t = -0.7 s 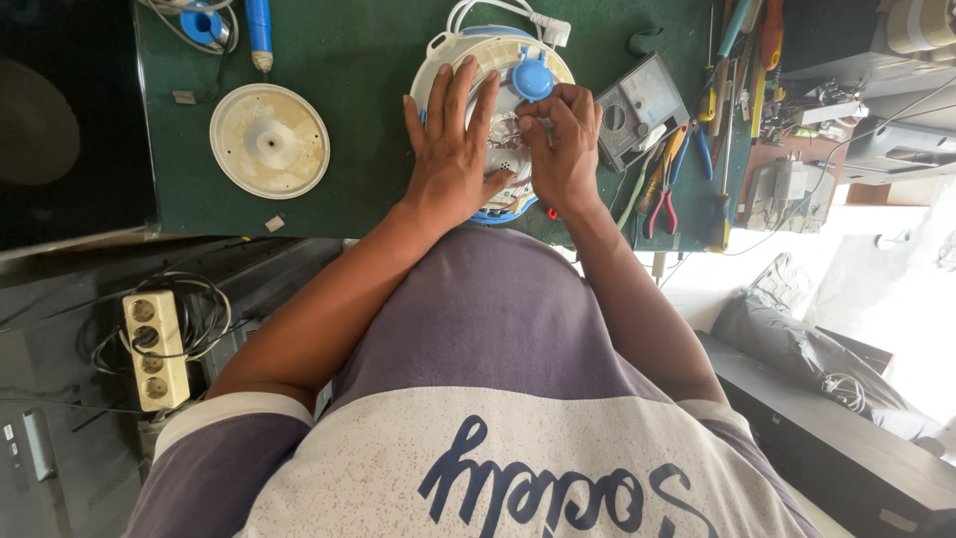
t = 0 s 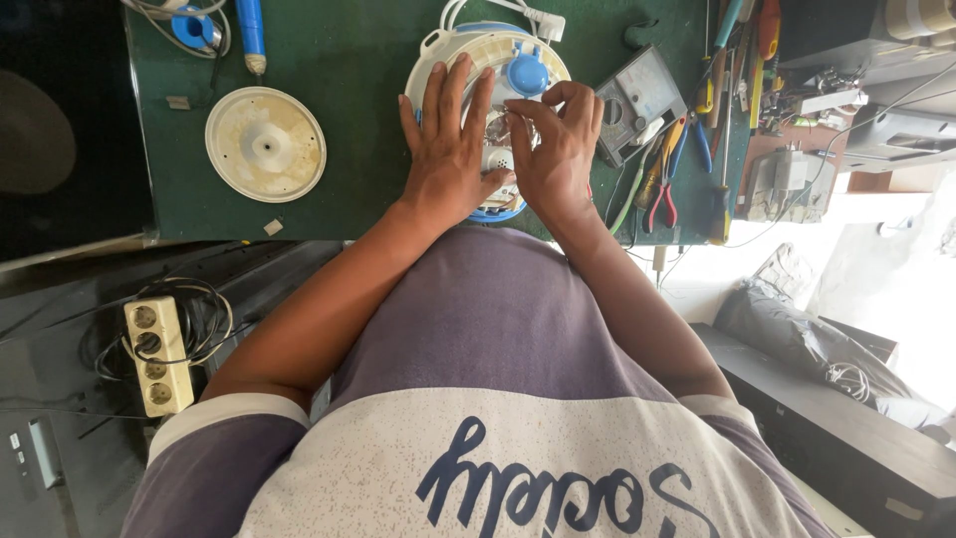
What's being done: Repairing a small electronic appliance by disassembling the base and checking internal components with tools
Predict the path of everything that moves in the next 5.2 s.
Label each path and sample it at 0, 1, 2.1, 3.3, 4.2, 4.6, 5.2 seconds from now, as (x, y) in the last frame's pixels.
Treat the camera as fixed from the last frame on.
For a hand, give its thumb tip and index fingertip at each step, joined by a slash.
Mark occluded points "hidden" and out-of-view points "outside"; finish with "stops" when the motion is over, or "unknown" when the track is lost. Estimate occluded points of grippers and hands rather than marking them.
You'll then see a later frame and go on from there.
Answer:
white and blue round appliance: (490, 123) (487, 119) (484, 120) (489, 120) (509, 119) stops
red utility knife: (556, 195) (556, 195) (556, 195) (556, 195) (556, 195) (561, 168) (597, 202)
left hand: (511, 174)/(489, 74) (510, 163)/(479, 74) (500, 149)/(451, 67) (502, 149)/(452, 68) (501, 145)/(490, 104) (487, 128)/(480, 103) (473, 117)/(472, 98)
right hand: (515, 112)/(511, 100) (504, 117)/(500, 105) (498, 107)/(501, 95) (544, 104)/(542, 80) (585, 181)/(599, 155) (551, 186)/(566, 158) (584, 195)/(598, 189)

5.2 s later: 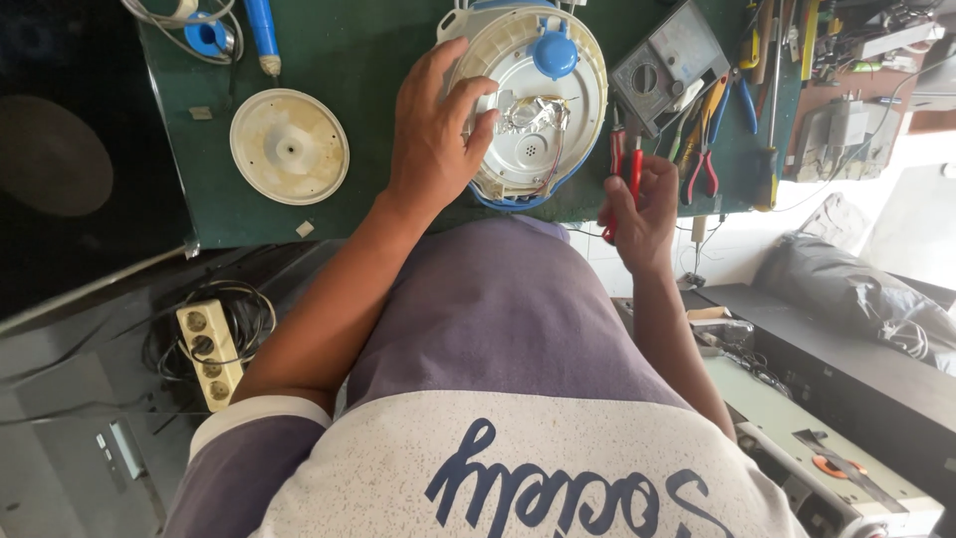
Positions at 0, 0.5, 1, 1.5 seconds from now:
white and blue round appliance: (526, 108) (539, 112) (513, 112) (515, 124)
red utility knife: (629, 185) (596, 183) (614, 147) (617, 145)
left hand: (492, 107)/(490, 88) (502, 118)/(512, 101) (473, 121)/(469, 99) (466, 129)/(450, 79)
right hand: (615, 178)/(630, 170) (586, 195)/(594, 179) (601, 165)/(604, 137) (604, 163)/(614, 142)

